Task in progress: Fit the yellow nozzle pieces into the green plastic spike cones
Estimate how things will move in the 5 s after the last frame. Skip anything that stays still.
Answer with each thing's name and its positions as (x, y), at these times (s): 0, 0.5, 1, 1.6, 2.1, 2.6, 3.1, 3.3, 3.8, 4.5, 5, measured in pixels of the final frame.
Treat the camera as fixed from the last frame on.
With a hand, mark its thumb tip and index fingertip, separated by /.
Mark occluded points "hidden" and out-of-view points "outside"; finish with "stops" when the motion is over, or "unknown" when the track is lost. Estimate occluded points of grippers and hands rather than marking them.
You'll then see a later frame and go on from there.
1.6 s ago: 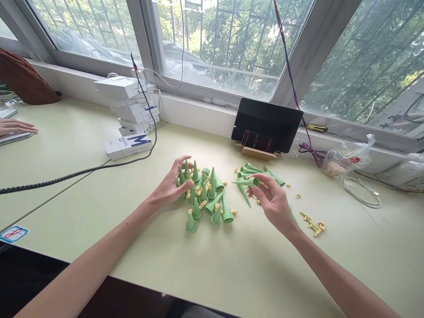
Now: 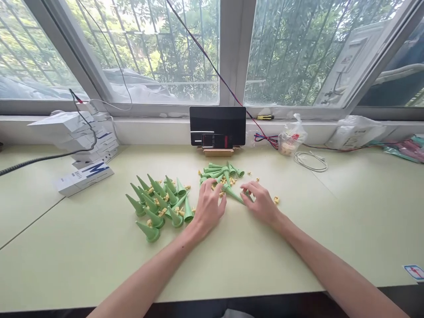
green plastic spike cone: (247, 193) (244, 196) (247, 196) (248, 200) (245, 192) (236, 198) (230, 193) (228, 192) (230, 195) (225, 193) (226, 193)
left hand: (225, 193)/(227, 187) (226, 197)/(226, 185) (236, 209)/(240, 212) (238, 216)/(242, 221) (229, 198)/(236, 195) (237, 203)/(238, 202) (235, 194)/(232, 200) (232, 192)/(232, 198) (234, 192)/(233, 198) (229, 190)/(231, 189) (230, 190)/(231, 190)
right hand: (244, 194)/(240, 191) (240, 197)/(237, 191) (245, 194)/(242, 186) (247, 191)/(246, 188) (250, 184)/(251, 185) (240, 191)/(241, 197) (238, 196)/(236, 200) (234, 201)/(235, 197) (230, 207)/(236, 200) (264, 192)/(265, 193) (260, 192)/(263, 196)

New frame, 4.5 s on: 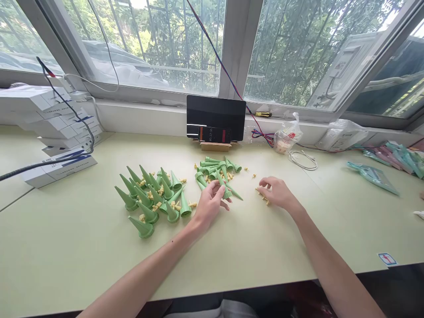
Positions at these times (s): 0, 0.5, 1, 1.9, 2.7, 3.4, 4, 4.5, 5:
yellow nozzle piece: hidden (256, 189) (242, 189) (235, 195) stops
left hand: (228, 185)/(228, 184) (229, 185)/(228, 185) (230, 187)/(230, 184) (234, 192)/(234, 190) (234, 193)/(232, 189) (233, 195)/(233, 192) (232, 196)/(232, 188) (230, 193)/(229, 186) (228, 192)/(227, 185)
right hand: (259, 188)/(260, 189) (256, 188)/(258, 192) (244, 188)/(244, 192) (236, 194)/(236, 200) (234, 197)/(237, 201) (233, 197)/(237, 204) (233, 197)/(238, 206) (233, 197)/(232, 199) (232, 201)/(232, 199)

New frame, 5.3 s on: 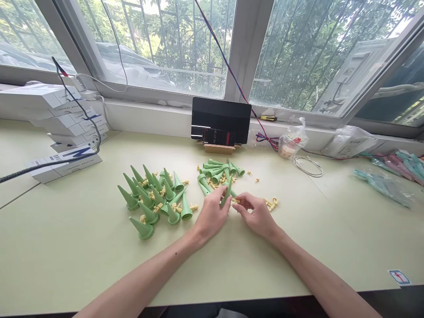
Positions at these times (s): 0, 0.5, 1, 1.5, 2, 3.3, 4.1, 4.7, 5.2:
left hand: (231, 197)/(231, 190) (231, 197)/(232, 190) (231, 198)/(233, 190) (231, 199)/(234, 191) (233, 201)/(237, 192) (234, 200)/(234, 189) (237, 202)/(233, 191) stops
right hand: (235, 204)/(235, 205) (235, 205)/(235, 206) (236, 204)/(236, 207) (236, 204)/(237, 209) (238, 200)/(243, 213) (240, 196)/(238, 195) (241, 199)/(238, 196) (240, 199)/(245, 209) (240, 198)/(241, 210)

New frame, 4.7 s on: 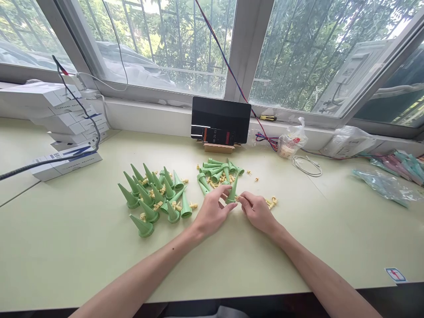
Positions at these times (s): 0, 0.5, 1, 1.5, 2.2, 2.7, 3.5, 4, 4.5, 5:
left hand: (236, 202)/(235, 189) (235, 202)/(235, 191) (233, 198)/(234, 190) (234, 190)/(233, 191) (237, 196)/(233, 189) (236, 198)/(235, 188) (236, 198)/(239, 186) (241, 204)/(239, 187) (243, 208)/(242, 193) (240, 199)/(238, 188)
right hand: (240, 198)/(244, 208) (239, 197)/(240, 209) (241, 193)/(242, 206) (243, 193)/(239, 201) (240, 195)/(240, 203) (242, 193)/(244, 207) (245, 191)/(245, 205) stops

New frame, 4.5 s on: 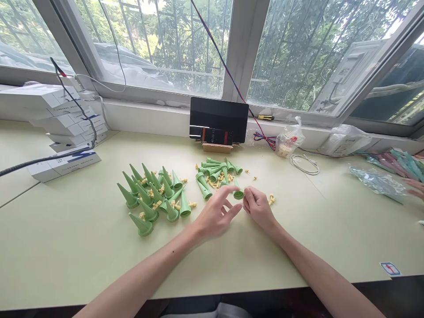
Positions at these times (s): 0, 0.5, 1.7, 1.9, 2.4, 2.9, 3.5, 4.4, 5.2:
green plastic spike cone: (238, 192) (236, 188) (234, 192) (234, 193) (233, 192) (234, 192) (234, 192) (233, 193) (228, 185)
left hand: (241, 206)/(240, 192) (237, 197)/(236, 187) (237, 200)/(237, 198) (236, 201)/(237, 198) (235, 200)/(235, 198) (236, 200)/(232, 196) (239, 201)/(231, 197) (239, 202)/(237, 192) (236, 192)/(232, 198)
right hand: (245, 188)/(248, 202) (243, 189)/(247, 204) (241, 192)/(243, 205) (241, 191)/(243, 206) (241, 191)/(244, 205) (241, 191)/(245, 205) (241, 191)/(247, 205) (242, 191)/(246, 206) (238, 195)/(237, 191)

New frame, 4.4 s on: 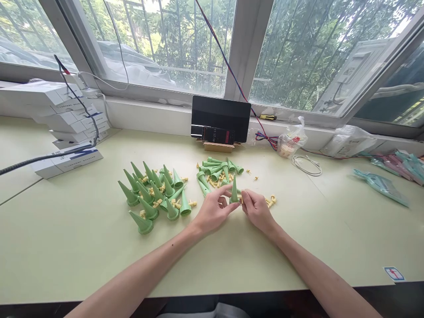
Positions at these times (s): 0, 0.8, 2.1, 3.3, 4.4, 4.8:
green plastic spike cone: (234, 193) (229, 185) (230, 186) (233, 189) (237, 194) (238, 196)
left hand: (240, 202)/(237, 192) (237, 192)/(233, 197) (236, 194)/(231, 198) (237, 199)/(237, 198) stops
right hand: (243, 191)/(247, 206) (239, 194)/(238, 191) (238, 197)/(239, 199) (241, 194)/(246, 204) stops

